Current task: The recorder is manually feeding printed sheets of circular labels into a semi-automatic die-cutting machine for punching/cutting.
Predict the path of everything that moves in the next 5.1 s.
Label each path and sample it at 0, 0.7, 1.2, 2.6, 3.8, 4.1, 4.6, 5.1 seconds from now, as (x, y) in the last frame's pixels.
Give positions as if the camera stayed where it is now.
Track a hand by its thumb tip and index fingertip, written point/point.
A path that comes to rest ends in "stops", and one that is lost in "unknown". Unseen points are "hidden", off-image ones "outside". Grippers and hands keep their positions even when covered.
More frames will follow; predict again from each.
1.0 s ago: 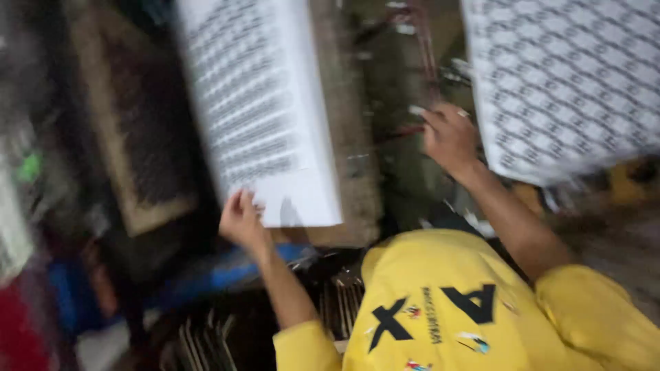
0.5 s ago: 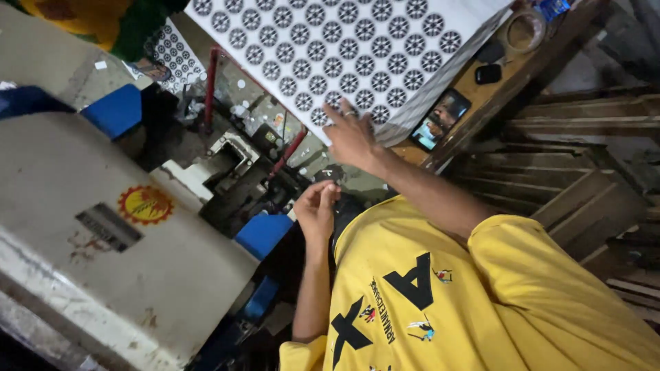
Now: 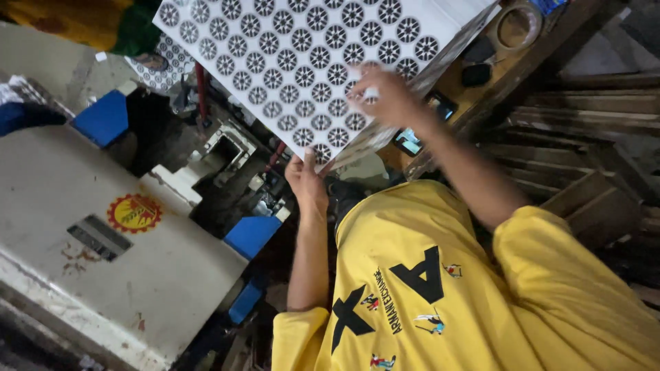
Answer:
printed sheet of round labels: (315, 62) (151, 200) (146, 203) hidden hidden hidden hidden hidden
printed sheet of round labels: hidden (267, 84) (267, 84) (305, 67) (174, 180) hidden hidden hidden
printed sheet of round labels: hidden hidden hidden hidden outside outside (324, 39) (307, 60)
left hand: (304, 150)/(313, 147) (196, 251)/(210, 246) (194, 238)/(201, 239) (291, 146)/(293, 136) (201, 265)/(201, 268) (199, 282)/(199, 278) (313, 178)/(315, 173) (298, 157)/(308, 154)
right hand: (351, 117)/(350, 107) (263, 140)/(249, 135) (219, 175)/(209, 167) (399, 72)/(402, 40) (223, 192)/(207, 184) (297, 152)/(287, 126) (313, 147)/(314, 145) (307, 143)/(317, 133)

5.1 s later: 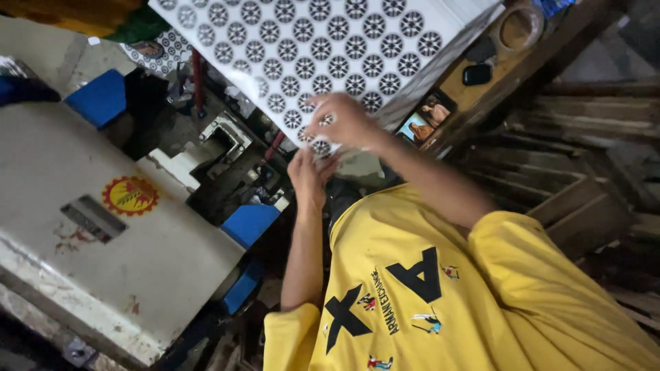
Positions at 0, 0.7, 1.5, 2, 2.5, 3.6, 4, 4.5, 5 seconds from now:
printed sheet of round labels: (315, 52) (231, 88) hidden hidden hidden hidden hidden hidden hidden
printed sheet of round labels: hidden (378, 30) (378, 30) (320, 50) (313, 56) (199, 137) hidden hidden hidden
printed sheet of round labels: hidden hidden hidden hidden outside outside outside (320, 54) (317, 61)
left hand: (305, 149)/(315, 147) (192, 226)/(200, 224) (187, 288)/(189, 281) (313, 163)/(318, 162) (276, 151)/(281, 144) (198, 247)/(200, 253) (205, 269)/(205, 263) (320, 178)/(323, 173) (308, 148)/(322, 148)
right hand: (314, 135)/(325, 125) (230, 148)/(216, 128) (315, 144)/(313, 110) (332, 142)/(334, 144) (426, 63)/(439, 29) (225, 178)/(210, 167) (315, 150)/(315, 112) (319, 146)/(322, 147) (365, 109)/(370, 91)

